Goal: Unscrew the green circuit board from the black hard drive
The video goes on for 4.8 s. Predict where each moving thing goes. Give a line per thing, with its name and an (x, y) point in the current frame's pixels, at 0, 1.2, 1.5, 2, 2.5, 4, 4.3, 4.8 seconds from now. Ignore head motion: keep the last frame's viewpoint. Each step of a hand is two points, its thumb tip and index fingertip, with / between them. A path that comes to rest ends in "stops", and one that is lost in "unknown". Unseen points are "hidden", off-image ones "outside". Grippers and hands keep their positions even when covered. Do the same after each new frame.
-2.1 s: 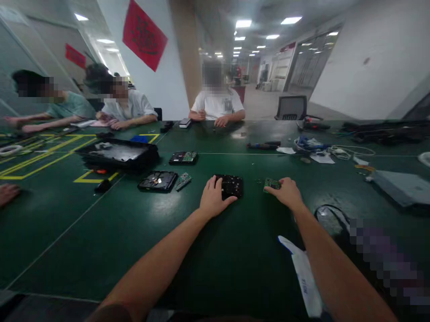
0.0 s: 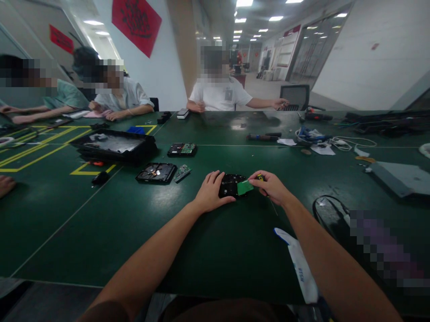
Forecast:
black hard drive: (232, 186) (240, 192) (240, 191) (236, 191) (236, 191) (232, 182) stops
yellow and black screwdriver: (267, 192) (267, 195) (266, 196) (267, 194) (267, 195) (283, 189) stops
left hand: (235, 200)/(225, 172) (235, 206)/(233, 182) (237, 205)/(233, 180) (236, 204)/(242, 190) (236, 204)/(241, 192) (242, 197)/(246, 188) (231, 196)/(242, 188) (232, 195)/(241, 187)
right hand: (250, 180)/(251, 180) (249, 183)/(249, 176) (247, 183)/(247, 176) (249, 185)/(249, 179) (248, 186)/(248, 180) (260, 177)/(258, 168) (259, 177)/(256, 171) (262, 176)/(260, 173)

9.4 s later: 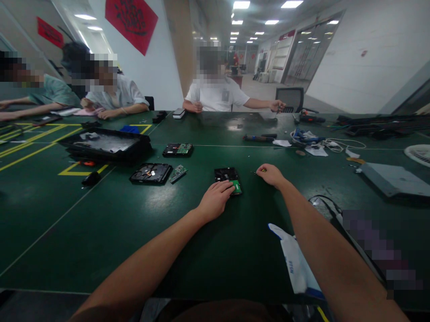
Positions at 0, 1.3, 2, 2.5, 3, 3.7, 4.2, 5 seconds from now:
yellow and black screwdriver: hidden hidden (266, 172) (266, 171) (266, 172) (271, 179) (275, 186) (266, 188)
left hand: (228, 196)/(236, 188) (228, 196)/(236, 187) (228, 196)/(236, 188) (228, 196)/(236, 188) (228, 196)/(237, 188) (229, 196)/(237, 188) (231, 197)/(235, 184) (232, 196)/(224, 178)
right hand: (258, 172)/(258, 172) (257, 172)/(258, 172) (258, 170)/(259, 171) (259, 172)/(259, 169) (257, 169)/(257, 169) (253, 174)/(252, 173) (253, 173)/(252, 174) (246, 176)/(246, 178)

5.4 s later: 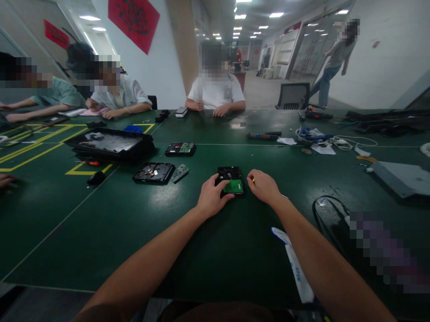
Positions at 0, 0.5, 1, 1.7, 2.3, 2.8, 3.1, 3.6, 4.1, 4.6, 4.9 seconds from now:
black hard drive: (230, 181) (229, 180) (221, 176) (221, 176) (229, 182) (241, 198) stops
green circuit board: (232, 186) (229, 186) (218, 179) (218, 180) (222, 185) (233, 198) stops
yellow and black screwdriver: (270, 190) (271, 188) (272, 188) (271, 189) (273, 187) (260, 185) (256, 188) (256, 188) (258, 189) (257, 189) (258, 180)
left hand: (232, 195)/(229, 182) (240, 194)/(227, 183) (223, 189)/(219, 177) (225, 190)/(212, 173) (224, 196)/(221, 176) (229, 213)/(236, 187) stops
right hand: (249, 177)/(249, 179) (252, 174)/(253, 176) (252, 176)/(253, 177) (251, 180)/(249, 180) (255, 177)/(252, 177) (248, 181)/(245, 183) (241, 185)/(239, 188) (240, 186)/(239, 188) (241, 186)/(239, 188) (240, 187)/(239, 188) (254, 176)/(248, 168)

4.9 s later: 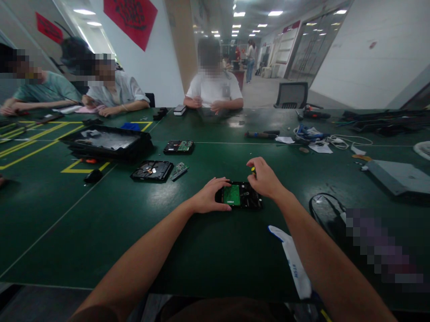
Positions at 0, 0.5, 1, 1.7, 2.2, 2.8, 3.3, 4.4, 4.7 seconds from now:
black hard drive: (240, 195) (239, 189) (237, 183) (237, 183) (237, 182) (242, 186) (243, 185) stops
green circuit board: (231, 195) (231, 190) (229, 185) (229, 184) (230, 184) (234, 185) (235, 184) stops
yellow and black screwdriver: (257, 177) (258, 159) (247, 156) (244, 157) (252, 157) (255, 154) (251, 158) stops
left hand: (230, 210)/(234, 185) (232, 204)/(232, 182) (232, 197)/(228, 177) (234, 197)/(227, 176) (232, 196)/(228, 177) (234, 197)/(238, 176) (236, 197)/(238, 176) (240, 189)/(239, 175) (240, 190)/(238, 175)
right hand: (253, 173)/(247, 166) (249, 158)/(252, 145) (242, 154)/(245, 148) (240, 156)/(239, 154) (248, 155)/(248, 154) (253, 156)/(252, 151) (248, 157)/(248, 154) stops

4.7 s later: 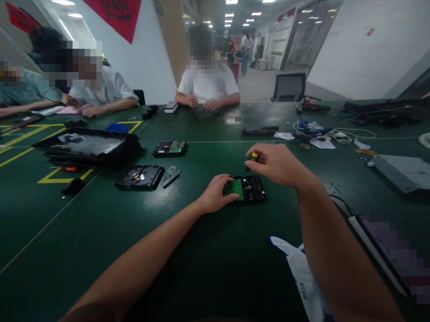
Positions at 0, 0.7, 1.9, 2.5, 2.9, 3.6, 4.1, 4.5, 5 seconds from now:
yellow and black screwdriver: (251, 163) (250, 165) (247, 168) (247, 168) (247, 168) (247, 172) (247, 174) (247, 176) (246, 173)
right hand: (248, 162)/(248, 159) (246, 164)/(245, 161) (250, 171)/(241, 166) (250, 171)/(241, 166) (250, 172)/(242, 167) (251, 176)/(242, 173) (252, 178)/(242, 176) (250, 181)/(242, 176) (246, 176)/(242, 170)

